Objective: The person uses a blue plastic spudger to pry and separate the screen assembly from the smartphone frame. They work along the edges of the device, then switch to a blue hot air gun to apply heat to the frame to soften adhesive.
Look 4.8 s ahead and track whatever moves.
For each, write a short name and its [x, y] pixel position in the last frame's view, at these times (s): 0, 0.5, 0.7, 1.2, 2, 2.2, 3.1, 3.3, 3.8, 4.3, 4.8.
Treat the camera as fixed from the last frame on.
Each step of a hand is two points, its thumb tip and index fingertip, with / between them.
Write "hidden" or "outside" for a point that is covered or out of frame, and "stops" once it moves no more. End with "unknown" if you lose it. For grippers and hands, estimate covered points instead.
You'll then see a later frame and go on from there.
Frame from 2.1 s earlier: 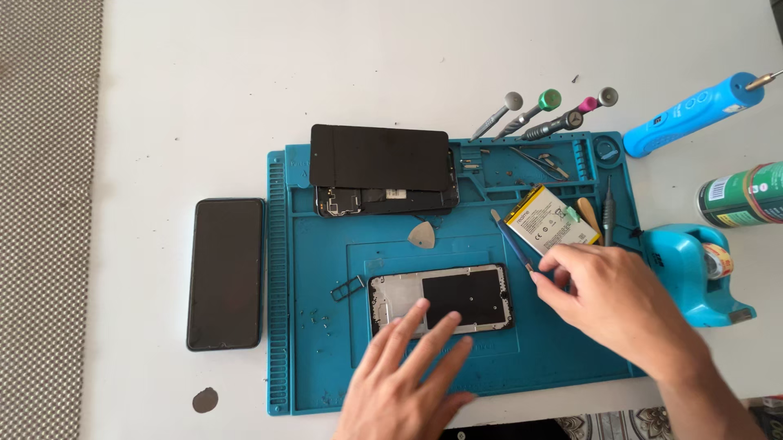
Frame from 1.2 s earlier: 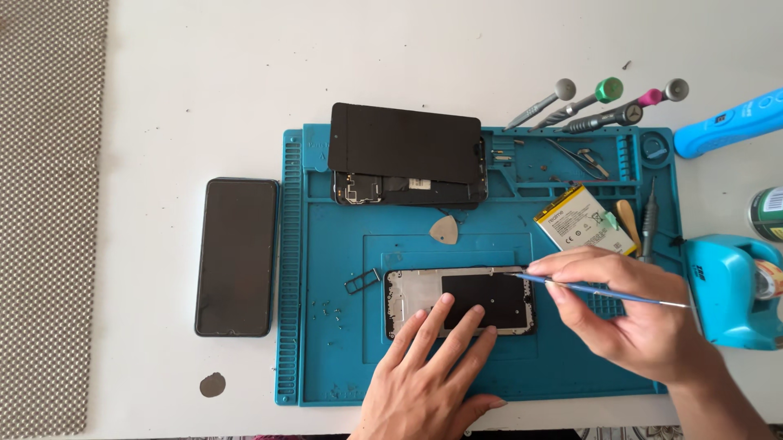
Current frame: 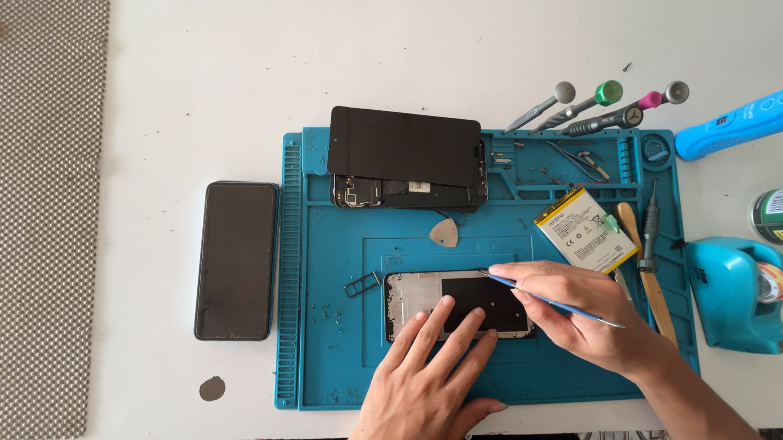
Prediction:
thin blue pry tool: [551, 301] [552, 302] [553, 312] [558, 377] [559, 383] [558, 386] [560, 385] [560, 385] [559, 386] [615, 405] [568, 308]
left hand: [507, 413]/[491, 339] [507, 412]/[492, 339] [506, 413]/[490, 337] [447, 421]/[431, 373] [438, 420]/[420, 374] [438, 420]/[421, 376] [443, 424]/[425, 374] [440, 423]/[425, 374] [437, 425]/[425, 374] [509, 439]/[477, 361] [512, 430]/[489, 347]
right hand: [518, 298]/[525, 285] [520, 301]/[529, 287] [521, 309]/[524, 295] [543, 402]/[567, 394] [533, 407]/[563, 395] [535, 406]/[561, 397] [539, 407]/[559, 396] [533, 410]/[559, 399] [528, 412]/[555, 399] [603, 410]/[589, 399] [521, 304]/[511, 288]

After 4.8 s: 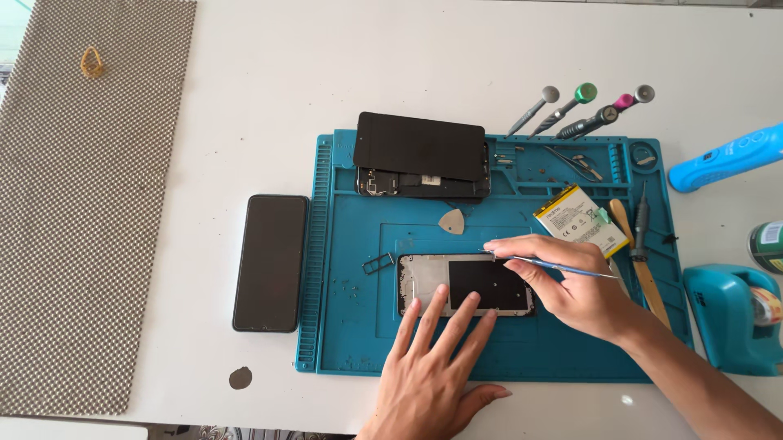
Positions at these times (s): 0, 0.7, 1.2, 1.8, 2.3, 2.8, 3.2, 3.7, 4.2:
thin blue pry tool: [549, 265] [545, 272] [532, 274] [481, 270] [494, 259] [494, 262] [496, 264] [506, 265] [483, 271]
right hand: [509, 267]/[499, 251] [509, 273]/[492, 260] [500, 274]/[482, 260] [464, 270]/[441, 261] [460, 269]/[449, 258] [463, 269]/[450, 258] [466, 269]/[452, 259] [476, 269]/[460, 259] [466, 272]/[445, 260]

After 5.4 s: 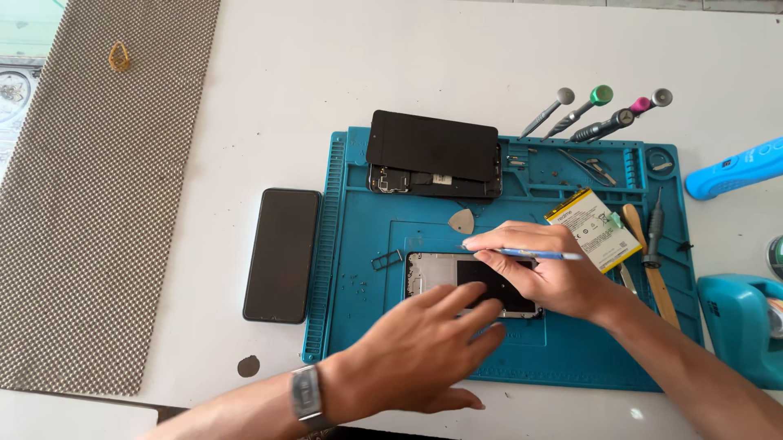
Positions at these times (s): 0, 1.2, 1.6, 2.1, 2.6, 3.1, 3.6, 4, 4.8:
thin blue pry tool: [522, 252] [592, 254] [557, 281] [552, 287] [548, 286] [545, 290] [521, 287] [510, 282] [522, 278]
left hand: [481, 414]/[490, 329] [469, 406]/[492, 320] outside/[517, 333] outside/[509, 337] [504, 439]/[495, 334] [515, 432]/[516, 319] [514, 437]/[523, 323] [506, 412]/[527, 327] [506, 437]/[523, 323]
right hand: [482, 260]/[472, 245] [546, 249]/[528, 240] [522, 280]/[509, 263] [517, 286]/[501, 267] [514, 285]/[499, 265] [512, 289]/[492, 265] [492, 285]/[473, 265] [484, 281]/[465, 264] [495, 279]/[475, 260]

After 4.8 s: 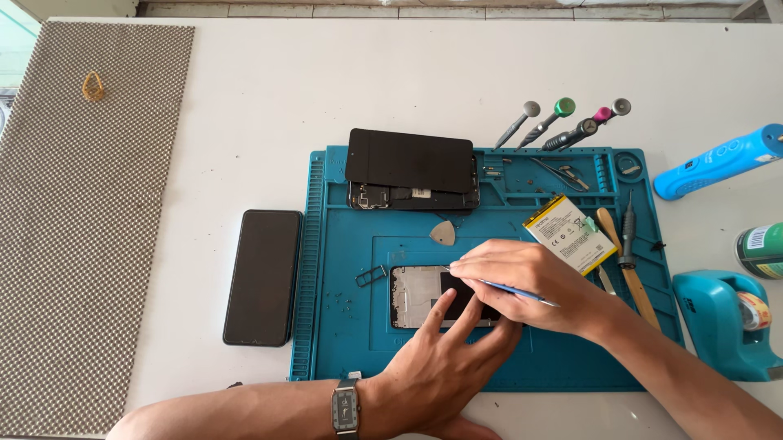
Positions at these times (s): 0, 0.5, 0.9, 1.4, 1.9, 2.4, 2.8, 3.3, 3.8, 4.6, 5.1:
thin blue pry tool: [500, 286] [522, 286] [524, 291] [517, 273] [519, 267] [520, 270] [524, 276] [527, 271] [520, 258] [518, 255] [519, 266]
left hand: outside/[507, 331] outside/[506, 328] outside/[508, 327] [507, 421]/[514, 327] [508, 407]/[515, 322] [508, 411]/[509, 337] [498, 401]/[470, 387] [492, 401]/[464, 389] [495, 405]/[465, 390] [492, 407]/[463, 389] [495, 414]/[471, 385]
right hand: [474, 288]/[454, 271] [494, 290]/[473, 270] [494, 292]/[475, 272] [490, 267]/[474, 249] [492, 262]/[477, 242] [494, 263]/[481, 245] [495, 267]/[484, 248] [498, 262]/[486, 244] [495, 251]/[485, 234] [493, 248]/[482, 232] [489, 258]/[480, 244]

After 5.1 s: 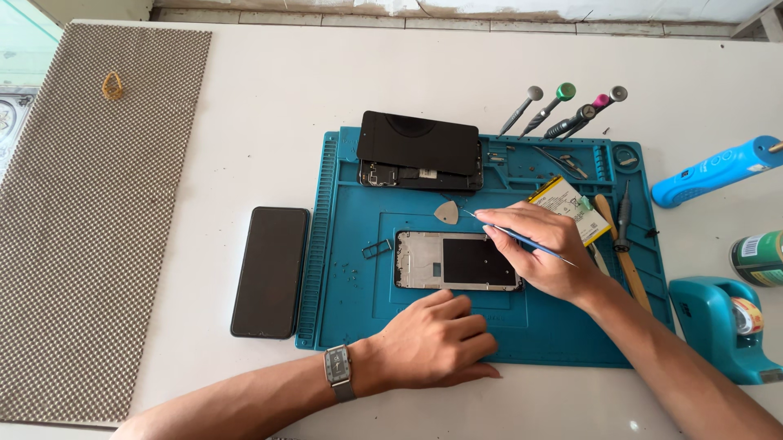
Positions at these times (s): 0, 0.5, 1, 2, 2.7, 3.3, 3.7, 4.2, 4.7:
thin blue pry tool: [519, 237] [520, 235] [549, 224] [527, 240] [524, 245] [521, 247] [527, 238] [515, 245] [518, 244]
left hand: [494, 379]/[471, 351] [494, 368]/[469, 353] [492, 368]/[469, 352] [500, 359]/[485, 283] [497, 352]/[481, 274] [498, 353]/[481, 273] [498, 370]/[481, 272] [497, 367]/[477, 271] [497, 365]/[475, 270]
right hand: [491, 230]/[482, 216] [491, 228]/[483, 213] [507, 222]/[497, 218] [493, 242]/[481, 231] [495, 247]/[482, 233] [492, 247]/[479, 234] [494, 240]/[482, 230] [486, 249]/[475, 234] [489, 247]/[478, 230]

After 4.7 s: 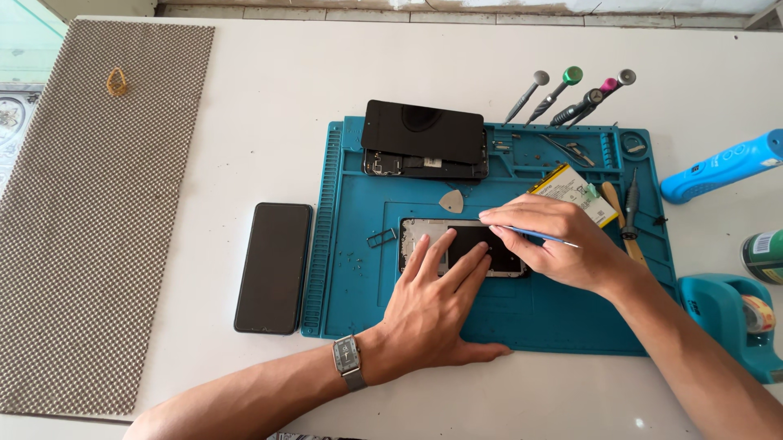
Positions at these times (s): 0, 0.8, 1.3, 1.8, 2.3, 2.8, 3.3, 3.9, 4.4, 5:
thin blue pry tool: [526, 232] [527, 234] [524, 235] [515, 240] [499, 235] [461, 232] [529, 236] [502, 234] [479, 233] [453, 231]
right hand: [497, 235]/[486, 218] [499, 236]/[485, 220] [495, 236]/[478, 221] [488, 236]/[474, 219] [471, 236]/[454, 219] [439, 230]/[421, 219] [499, 237]/[482, 220] [471, 237]/[456, 221] [454, 234]/[438, 222] [433, 233]/[416, 219]

